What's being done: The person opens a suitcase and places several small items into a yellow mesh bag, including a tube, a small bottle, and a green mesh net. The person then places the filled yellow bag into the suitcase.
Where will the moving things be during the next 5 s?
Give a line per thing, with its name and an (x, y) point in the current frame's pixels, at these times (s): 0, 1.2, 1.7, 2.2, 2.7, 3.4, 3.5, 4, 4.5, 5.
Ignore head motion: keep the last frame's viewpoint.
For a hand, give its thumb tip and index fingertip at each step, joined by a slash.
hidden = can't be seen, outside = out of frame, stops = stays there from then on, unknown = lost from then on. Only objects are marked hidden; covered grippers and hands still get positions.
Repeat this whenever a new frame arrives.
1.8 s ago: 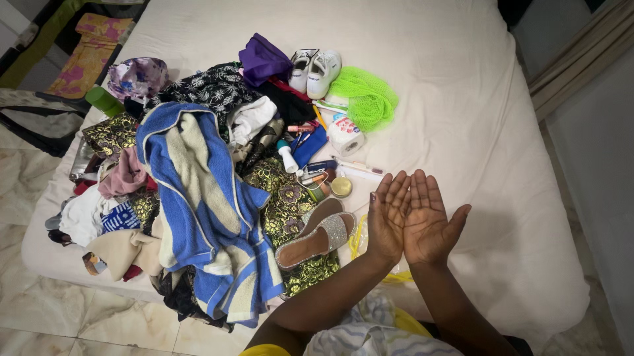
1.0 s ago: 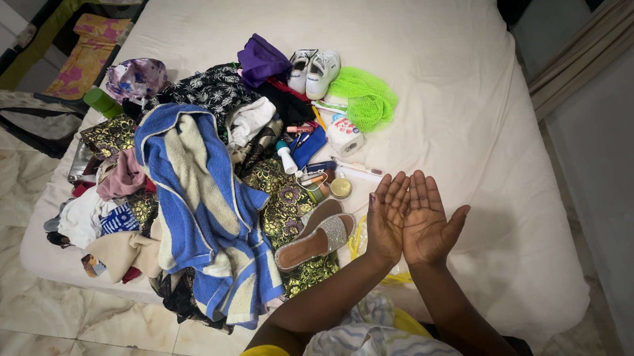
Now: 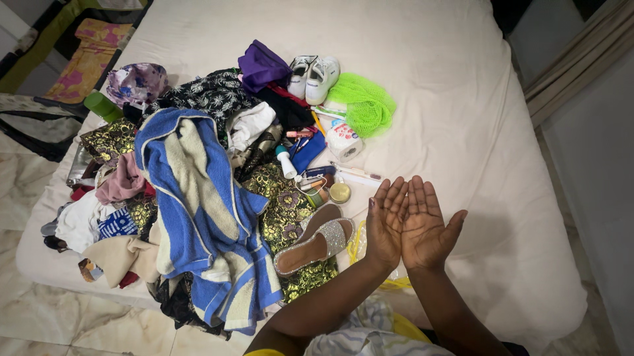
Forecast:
dark navy suitcase: (485, 346) (485, 346) outside outside outside outside outside outside outside outside
left hand: (370, 201)/(389, 181) (504, 328)/(507, 318) outside/(488, 341) (477, 353)/(491, 334) outside/(462, 345) outside/(484, 349) outside outside outside (494, 99)/(501, 103)
right hand: (467, 212)/(425, 183) (494, 317)/(483, 305) outside outside outside outside outside outside outside outside

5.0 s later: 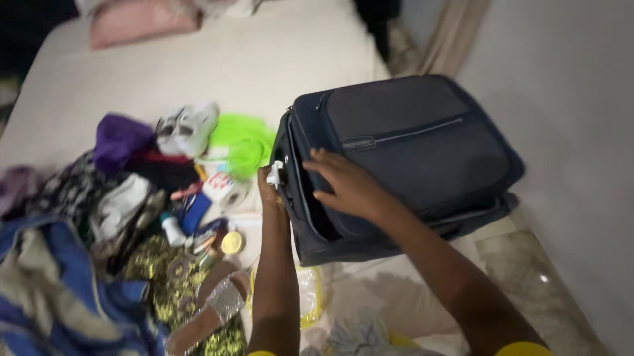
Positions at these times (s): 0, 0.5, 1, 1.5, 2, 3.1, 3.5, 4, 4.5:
dark navy suitcase: (396, 166) (395, 156) (384, 132) (372, 139) (375, 142) (377, 114) (383, 121) (378, 130) (385, 116)
left hand: (266, 165)/(275, 165) (285, 192)/(274, 178) (285, 143)/(274, 127) (291, 121)/(289, 119) (290, 128)/(291, 130) (315, 164)/(295, 150) (307, 165)/(294, 147) (325, 165)/(323, 153) (419, 172)/(426, 161)
right hand: (317, 197)/(308, 169) (503, 174)/(513, 175) (508, 82)/(515, 85) (438, 119)/(463, 100) (452, 117)/(459, 112) (406, 148)/(416, 120) (414, 185)/(413, 173) (405, 151)/(407, 148) (469, 162)/(475, 141)

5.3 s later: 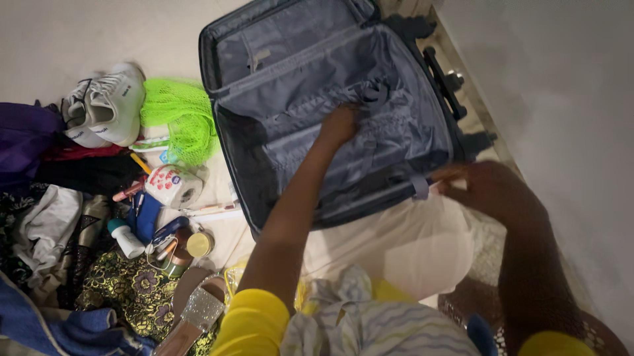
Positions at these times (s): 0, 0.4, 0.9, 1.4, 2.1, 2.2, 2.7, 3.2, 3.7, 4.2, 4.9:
left hand: (358, 126)/(364, 109) (357, 127)/(359, 114) (365, 112)/(372, 100) (377, 96)/(379, 84) (335, 33)/(318, 39) (324, 23)/(313, 26) (324, 150)/(319, 150) (308, 162)/(305, 163) (271, 132)/(268, 117) (253, 42)/(248, 38) (257, 69)/(239, 55)
right hand: (437, 190)/(435, 178) (378, 101)/(371, 81) (384, 69)/(390, 59) (415, 47)/(390, 54) (402, 53)/(384, 64) (401, 57)/(384, 66) (363, 77)/(356, 73) (321, 147)/(308, 135) (289, 136)/(283, 121) (311, 147)/(308, 139) (313, 146)/(313, 140)

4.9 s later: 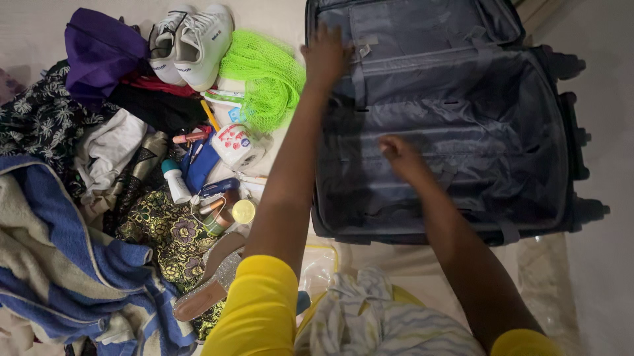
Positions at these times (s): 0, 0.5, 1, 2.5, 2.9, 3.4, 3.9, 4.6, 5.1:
clear pouch with yellow trim: (317, 269) (317, 269) (317, 269) (317, 269) (296, 286) (298, 282) (287, 286) (276, 290) (272, 289)
pair of sparkly sandals: (213, 279) (213, 279) (213, 279) (213, 279) (222, 295) (221, 297) (215, 308) outside outside
left hand: (353, 44)/(340, 23) (442, 178)/(438, 157) (395, 142)/(383, 137) (303, 227)/(297, 211) (257, 287)/(241, 265) (255, 306)/(225, 269) (244, 315)/(207, 286) (266, 315)/(259, 295) (276, 304)/(271, 289)
right hand: (382, 145)/(381, 137) (509, 155)/(501, 143) (493, 193)/(485, 179) (361, 244)/(363, 235) (337, 312)/(313, 284) (336, 300)/(324, 288) (318, 262)/(321, 255) (305, 275)/(299, 266) (309, 267)/(300, 258)

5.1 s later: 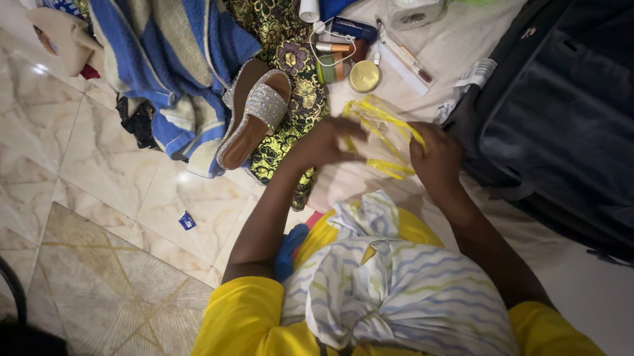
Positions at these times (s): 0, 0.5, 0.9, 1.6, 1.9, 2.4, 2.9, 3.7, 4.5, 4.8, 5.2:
clear pouch with yellow trim: (382, 136) (389, 130) (393, 140) (402, 134) (397, 132) (386, 128) (385, 127) (382, 125) (396, 129) stops
small gold-lidded jar: (365, 76) (365, 73) (378, 93) (380, 104) (382, 109) stops
green jar with copper lid: (332, 69) (332, 69) (332, 69) (332, 69) (331, 79) (330, 81) (312, 74) hidden (396, 129) stops
makeup brush: (339, 47) (339, 47) (339, 47) (339, 47) (339, 47) (339, 47) (339, 47) (339, 47) (345, 63) (343, 62) (365, 53)
left hand: (358, 154)/(360, 137) (364, 75)/(372, 65) (371, 116)/(383, 85) (394, 140)/(393, 123) (336, 87)/(341, 70) (336, 89)/(344, 65) (325, 85)/(310, 58) (391, 147)/(404, 133) (324, 61)/(325, 54) (315, 58)/(319, 52) (337, 78)/(324, 65)
right hand: (414, 140)/(411, 125) (413, 140)/(414, 124) (414, 135)/(426, 124) (420, 132)/(429, 121) (420, 136)/(433, 132) (417, 136)/(406, 122) (415, 137)/(403, 120) (418, 145)/(410, 112) (426, 142)/(421, 115) (426, 144)/(420, 116) (421, 140)/(416, 119)

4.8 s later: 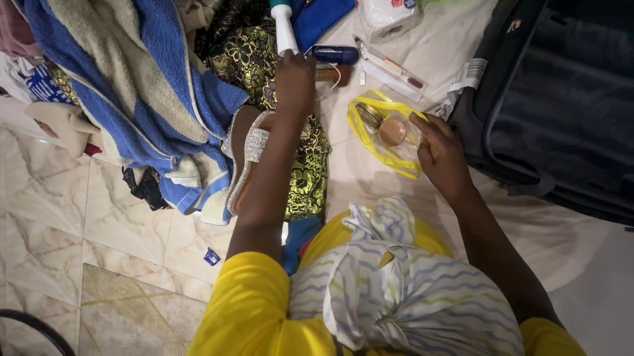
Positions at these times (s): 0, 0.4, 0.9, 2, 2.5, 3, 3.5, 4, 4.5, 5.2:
clear pouch with yellow trim: (387, 132) (386, 133) (385, 130) (392, 133) (392, 132) (389, 136) (399, 142) (395, 128) (397, 124) (405, 134)
makeup brush: (329, 74) (335, 71) (405, 146) (417, 131) stops
small dark blue bottle: (335, 55) (335, 55) (335, 55) (348, 34) (400, 135) (411, 154) (411, 143) stops
toothbrush in white packaging: (390, 69) (390, 69) (390, 69) (390, 69) (390, 69) (390, 69) (390, 69) (408, 68) (412, 66) (433, 83)
left hand: (305, 72)/(307, 66) (324, 92)/(309, 81) (414, 151)/(399, 147) (339, 54)/(339, 30) (401, 140)/(396, 117) (415, 160)/(414, 149) (398, 132)/(404, 128) (399, 58)/(412, 48) (392, 71)/(412, 55) (397, 104)/(405, 88)
right hand: (424, 142)/(413, 116) (418, 139)/(410, 119) (423, 150)/(408, 121) (424, 138)/(415, 126) (432, 139)/(417, 117) (429, 144)/(415, 122) (427, 141)/(418, 124) (427, 142)/(415, 125) (427, 135)/(422, 121) (456, 83)/(459, 54)

